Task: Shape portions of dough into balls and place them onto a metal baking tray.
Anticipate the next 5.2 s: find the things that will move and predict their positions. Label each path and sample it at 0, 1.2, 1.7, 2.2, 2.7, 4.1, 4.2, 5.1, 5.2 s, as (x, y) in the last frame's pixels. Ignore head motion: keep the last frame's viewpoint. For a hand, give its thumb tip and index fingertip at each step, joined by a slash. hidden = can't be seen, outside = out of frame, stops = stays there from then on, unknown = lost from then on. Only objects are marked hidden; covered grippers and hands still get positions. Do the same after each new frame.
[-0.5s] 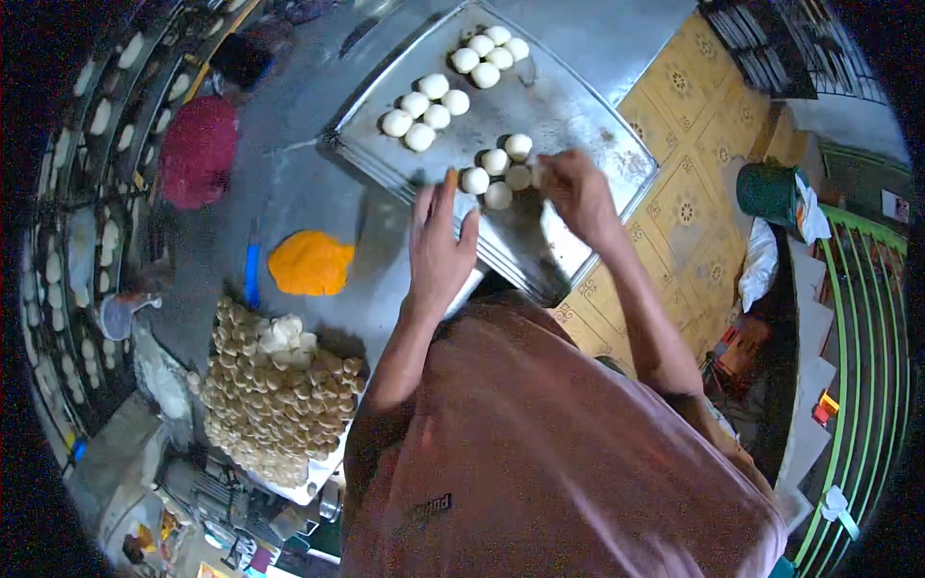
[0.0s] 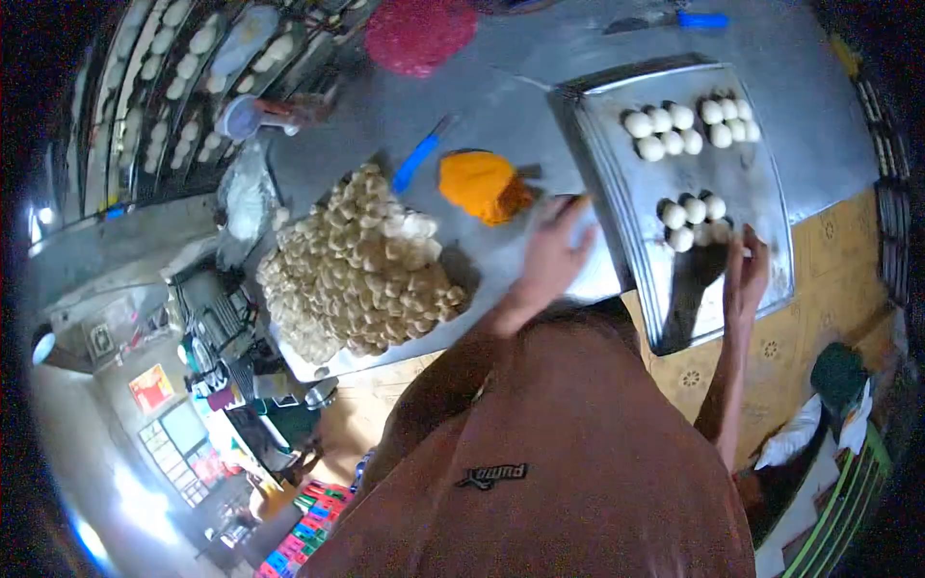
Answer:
white dough ball: hidden (509, 259) (521, 248) (525, 256) (548, 267) (743, 205) stops
left hand: (593, 229)/(582, 193) (506, 260)/(512, 257) (521, 250)/(531, 244) (528, 259)/(532, 248) (541, 271)/(541, 261) (545, 254)/(548, 239) (465, 245)/(466, 237) (510, 314)/(507, 305) (507, 302)/(502, 289)
right hand: (734, 239)/(741, 227) (528, 228)/(537, 232) (539, 249)/(537, 233) (535, 267)/(529, 252) (552, 265)/(555, 261) (741, 198)/(750, 191) (751, 205)/(758, 194) (514, 223)/(514, 213) (511, 224)/(512, 217)

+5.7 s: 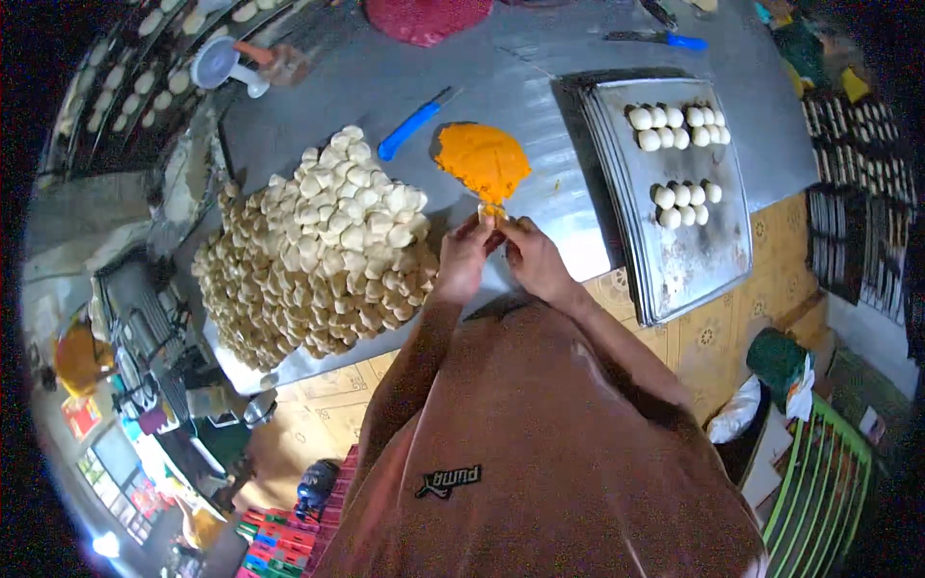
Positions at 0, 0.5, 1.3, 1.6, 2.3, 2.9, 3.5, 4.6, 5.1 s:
white dough ball: (488, 215) (514, 228) (542, 249) (533, 247) (715, 221) (716, 212) stops
white dough ball: hidden hidden hidden hidden hidden (346, 171) (489, 276) (516, 229) (525, 246)
left hand: (492, 226)/(502, 224) (507, 235)/(508, 225) (535, 268)/(535, 239) (520, 260)/(523, 224) (609, 236)/(609, 204) (353, 176)/(359, 163) (492, 286)/(490, 273) (509, 238)/(511, 226) (524, 256)/(525, 248)
right hand: (512, 244)/(500, 229) (518, 242)/(520, 224) (535, 255)/(539, 251) (532, 255)/(529, 242) (704, 225)/(715, 213) (634, 240)/(633, 227) (518, 202)/(515, 192) (526, 248)/(523, 233) (536, 253)/(534, 246)

